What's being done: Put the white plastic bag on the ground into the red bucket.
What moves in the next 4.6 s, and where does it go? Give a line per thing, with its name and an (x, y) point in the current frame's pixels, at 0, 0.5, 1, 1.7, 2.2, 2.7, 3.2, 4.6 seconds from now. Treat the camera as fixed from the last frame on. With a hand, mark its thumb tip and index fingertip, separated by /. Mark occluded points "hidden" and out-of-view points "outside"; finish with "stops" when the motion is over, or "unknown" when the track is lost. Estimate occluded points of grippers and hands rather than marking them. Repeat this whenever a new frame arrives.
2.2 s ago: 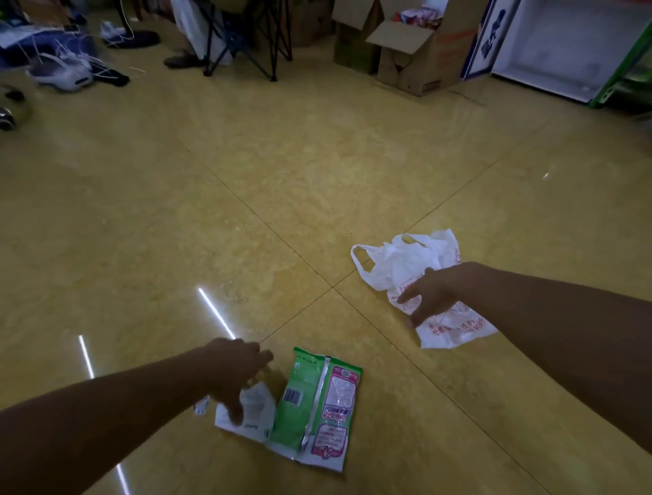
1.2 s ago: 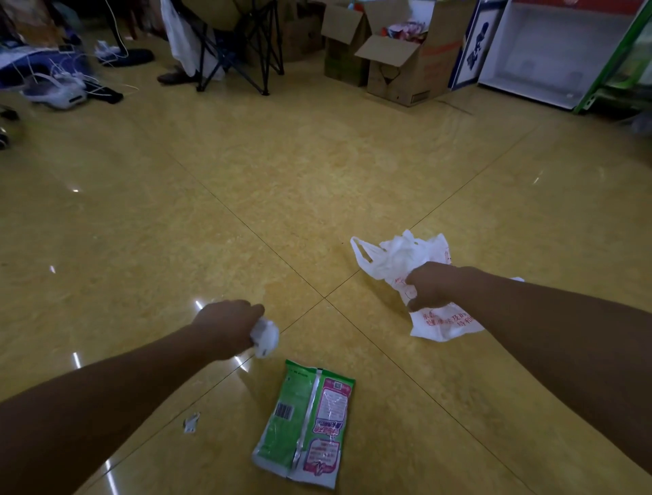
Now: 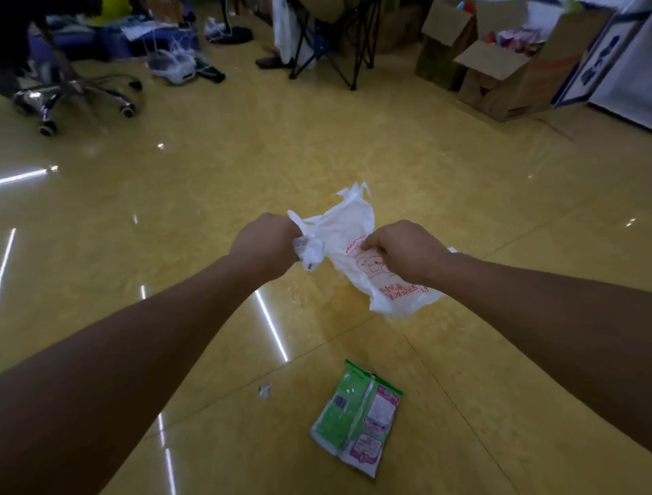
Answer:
white plastic bag with red print: (361, 253) outside hidden hidden hidden hidden hidden hidden
small white crumpled wrapper: (310, 250) outside hidden hidden hidden hidden hidden hidden
left hand: (289, 253)/(287, 261) outside unknown
right hand: (389, 249)/(360, 243) outside/(303, 18) unknown

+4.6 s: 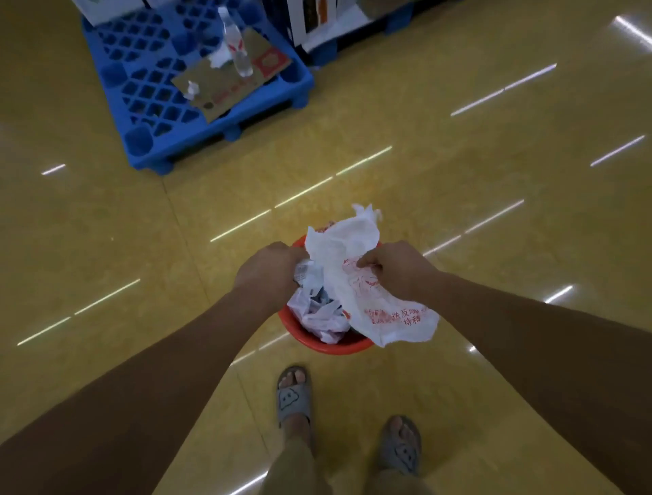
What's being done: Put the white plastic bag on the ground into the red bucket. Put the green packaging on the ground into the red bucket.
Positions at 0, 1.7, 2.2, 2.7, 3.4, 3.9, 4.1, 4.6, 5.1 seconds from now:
white plastic bag with red print: (359, 282) (328, 300) (334, 295) (326, 269) hidden hidden hidden hidden hidden
left hand: (293, 275)/(309, 260) (320, 308)/(311, 307) (313, 307)/(316, 289) (377, 287)/(382, 278) outside unknown
right hand: (379, 262)/(359, 259) (335, 313)/(332, 309) (347, 344)/(349, 324) (433, 296)/(430, 282) outside unknown

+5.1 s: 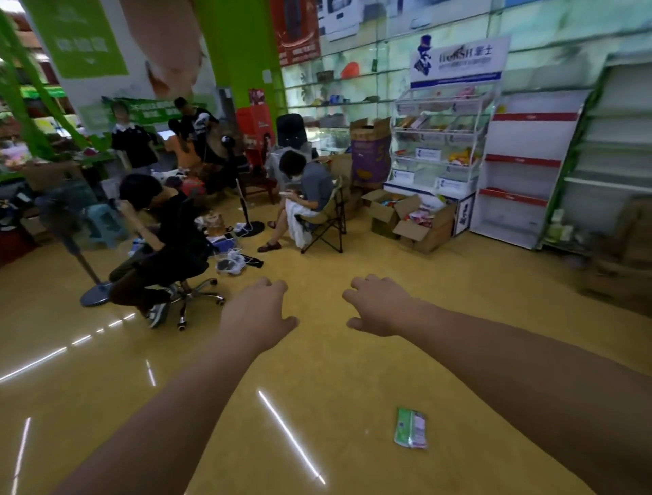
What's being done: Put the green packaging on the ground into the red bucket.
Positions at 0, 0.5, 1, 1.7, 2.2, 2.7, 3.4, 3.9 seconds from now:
left hand: (301, 316)/(286, 284) (423, 297)/(409, 267) (434, 281)/(424, 260) (417, 285)/(409, 271) (413, 297)/(402, 287) (403, 353)/(392, 344) (398, 411)/(390, 398) (395, 417)/(386, 403)
right hand: (346, 318)/(346, 294) (454, 302)/(453, 279) (454, 296)/(455, 279) (433, 296)/(434, 284) (430, 307)/(427, 298) (414, 357)/(411, 347) (405, 413)/(390, 400) (416, 422)/(394, 412)

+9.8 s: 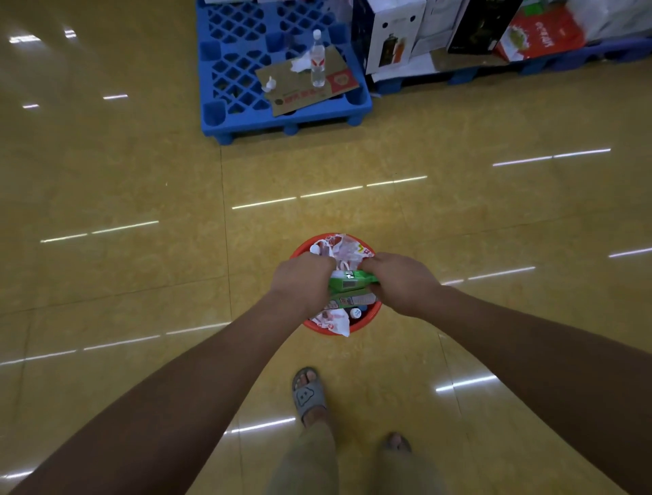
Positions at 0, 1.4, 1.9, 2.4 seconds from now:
green and pink packaging: (350, 288) (328, 292) stops
left hand: (320, 280)/(324, 273) (319, 312)/(338, 286) (324, 337)/(339, 301) (327, 311)/(336, 295)
right hand: (371, 281)/(355, 264) (347, 290)/(340, 284) (343, 292)/(335, 272) (354, 289)/(339, 270)

